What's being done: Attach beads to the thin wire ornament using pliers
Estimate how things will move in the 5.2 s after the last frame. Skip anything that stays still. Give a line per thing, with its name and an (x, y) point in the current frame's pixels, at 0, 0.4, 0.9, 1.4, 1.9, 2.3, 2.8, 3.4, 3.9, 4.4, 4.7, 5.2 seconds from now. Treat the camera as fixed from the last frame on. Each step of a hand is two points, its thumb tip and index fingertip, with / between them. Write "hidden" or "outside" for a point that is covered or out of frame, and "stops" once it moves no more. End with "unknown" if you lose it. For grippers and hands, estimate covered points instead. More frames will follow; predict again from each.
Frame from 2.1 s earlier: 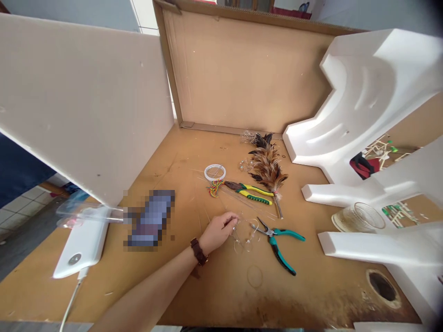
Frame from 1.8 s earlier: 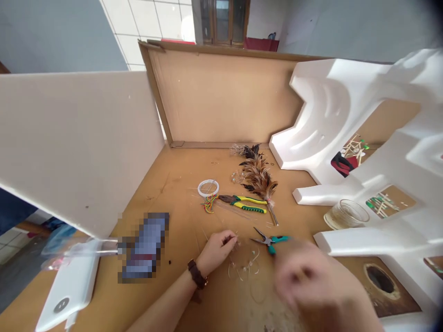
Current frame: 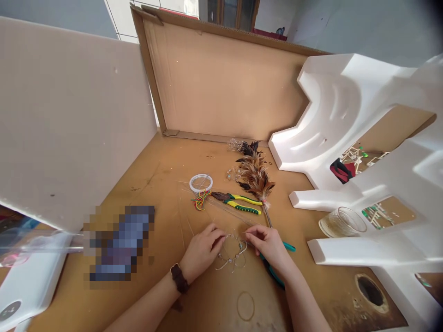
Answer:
thin wire ring ornament with beads: (233, 252) (231, 240) (227, 252) (227, 248) (226, 247) (227, 249) (227, 253) (226, 256) (232, 252) (232, 252) (232, 254) (231, 249)
left hand: (224, 238)/(227, 241) (222, 230)/(225, 234) (229, 237)/(226, 234) (225, 231)/(223, 238) (223, 230)/(222, 234) (222, 231)/(221, 232) (225, 237)/(224, 237) (226, 239)/(227, 238) (230, 242)/(231, 242) (229, 238)/(230, 244) (230, 243)/(228, 246) (223, 237)/(226, 229)
right hand: (247, 234)/(246, 236) (246, 240)/(246, 243) (239, 245)/(238, 248) (240, 242)/(238, 244) (236, 251)/(233, 253) (242, 243)/(242, 245) (241, 242)/(240, 242) (237, 245)/(229, 247) (239, 240)/(237, 244) (241, 241)/(235, 243) stops

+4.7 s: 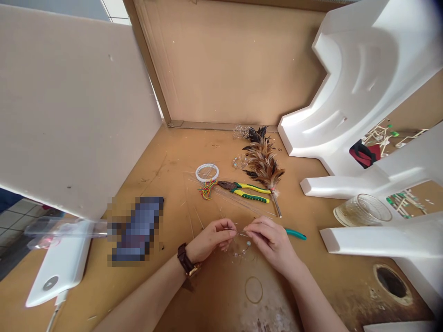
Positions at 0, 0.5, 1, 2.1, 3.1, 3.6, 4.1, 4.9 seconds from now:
thin wire ring ornament with beads: (239, 243) (237, 238) (237, 249) (240, 239) (238, 243) (234, 239) (232, 239) (229, 251)
teal-handled needle-nose pliers: (287, 235) (287, 235) (287, 235) (287, 235) (287, 235) (287, 235) (287, 235) (283, 249)
left hand: (236, 232)/(234, 235) (229, 226)/(232, 218) (238, 237)/(244, 234) (233, 228)/(239, 227) (231, 235)/(237, 237) (231, 225)/(233, 233) (227, 220)/(230, 226) (230, 227)/(232, 235)
right hand: (251, 232)/(243, 232) (250, 231)/(243, 230) (243, 233)/(240, 233) (246, 226)/(241, 228) (245, 232)/(237, 221) (243, 231)/(242, 240) (244, 232)/(241, 233) (292, 255)/(286, 242)

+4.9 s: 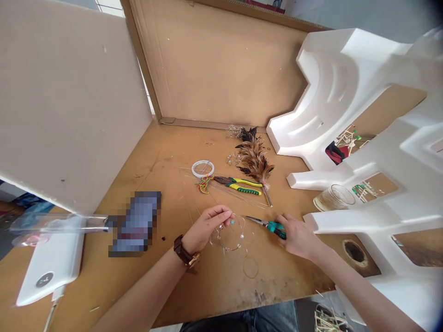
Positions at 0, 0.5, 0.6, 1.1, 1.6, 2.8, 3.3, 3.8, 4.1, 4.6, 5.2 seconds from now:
thin wire ring ornament with beads: (232, 232) (233, 239) (233, 239) (232, 240) (231, 241) (241, 225) (241, 226) (241, 225) (242, 225) (242, 228) (244, 224)
teal-handled needle-nose pliers: (276, 229) (279, 231) (279, 231) (278, 234) (278, 237) (287, 232) (285, 233) (286, 234) (277, 232) (276, 232) (273, 232)
left hand: (231, 212)/(233, 220) (236, 218)/(236, 227) (236, 220)/(236, 229) (237, 222)/(237, 232) (236, 223)/(237, 232) (235, 215)/(238, 221) (235, 219)/(237, 223) (236, 216)/(238, 221) (238, 219)/(240, 223) (239, 220)/(240, 224) (237, 216)/(238, 220)
right hand: (282, 236)/(277, 226) (290, 233)/(279, 225) (290, 233)/(280, 225) (292, 232)/(280, 226) (292, 242)/(283, 234) (297, 240)/(289, 226) (294, 241)/(289, 227) (294, 243)/(287, 225) (285, 240)/(278, 223) (284, 234)/(279, 223) (281, 237)/(276, 223)

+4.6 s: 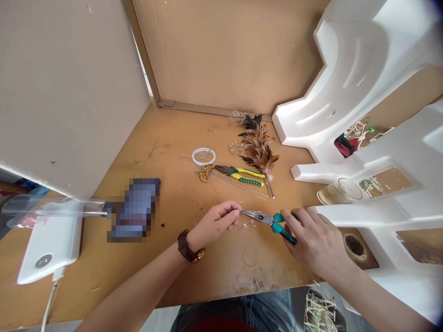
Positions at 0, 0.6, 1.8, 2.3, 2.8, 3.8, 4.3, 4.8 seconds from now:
thin wire ring ornament with beads: (244, 219) (246, 216) (240, 207) (241, 216) (237, 211) (240, 205) stops
teal-handled needle-nose pliers: (278, 224) (275, 224) (285, 214) (265, 213) (279, 205) stops
left hand: (241, 211)/(242, 215) (239, 207)/(240, 211) (232, 199)/(234, 202) (232, 200)/(238, 206) (231, 198)/(233, 198) (229, 203)/(237, 193) (230, 201)/(230, 197) (233, 205)/(238, 195)
right hand: (288, 227)/(282, 216) (284, 230)/(280, 215) (281, 221)/(283, 209) (264, 216)/(267, 204) (246, 206)/(240, 202) (250, 200)/(246, 194) (252, 200)/(248, 194) (254, 196)/(248, 198)

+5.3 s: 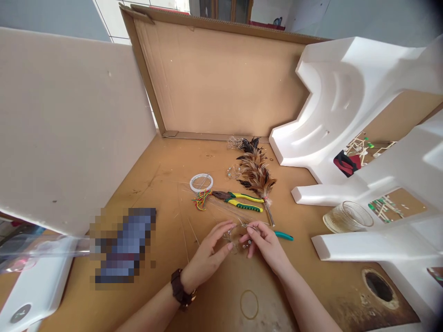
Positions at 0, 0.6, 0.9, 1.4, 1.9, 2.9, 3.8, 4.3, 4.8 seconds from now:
thin wire ring ornament with beads: (237, 236) (239, 238) (239, 236) (237, 236) (235, 238) (234, 249) (239, 250) (235, 246) (236, 236)
left hand: (231, 244)/(237, 226) (227, 243)/(236, 224) (224, 236)/(233, 229) (226, 240)/(232, 229) (225, 238)/(230, 226) (229, 238)/(234, 242) (232, 248)/(240, 248) (224, 238)/(232, 232) (220, 232)/(227, 227)
right hand: (250, 228)/(248, 231) (252, 228)/(249, 237) (254, 225)/(248, 232) (252, 226)/(244, 233) (249, 229)/(244, 239) (242, 243)/(238, 244) (243, 238)/(242, 240) (244, 236)/(242, 237) (250, 229)/(248, 230)

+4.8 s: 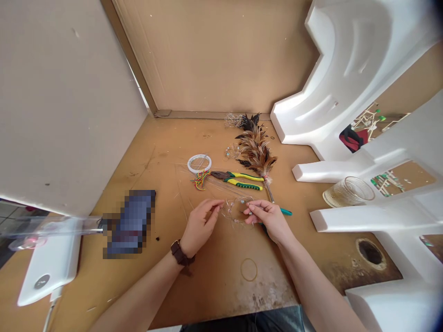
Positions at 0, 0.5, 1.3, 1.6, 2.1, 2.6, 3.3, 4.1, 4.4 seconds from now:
thin wire ring ornament with beads: (236, 212) (239, 208) (235, 211) (233, 213) (231, 212) (233, 216) (232, 217) (223, 249) (223, 249)
teal-handled needle-nose pliers: (277, 215) (277, 215) (277, 215) (277, 215) (277, 215) (277, 215) (277, 215) (277, 215) (261, 235)
left hand: (220, 209)/(227, 204) (223, 212)/(229, 205) (227, 217)/(231, 201) (224, 214)/(230, 200) (219, 217)/(227, 199) (226, 216)/(231, 216) (222, 209)/(223, 211) (185, 188)/(191, 193) (187, 189)/(192, 194)
right hand: (249, 206)/(247, 207) (251, 204)/(249, 204) (246, 206)/(246, 204) (244, 209)/(242, 207) (239, 214)/(233, 204) (241, 212)/(233, 208) (241, 213)/(239, 204) (261, 210)/(260, 205) (265, 228)/(261, 218)

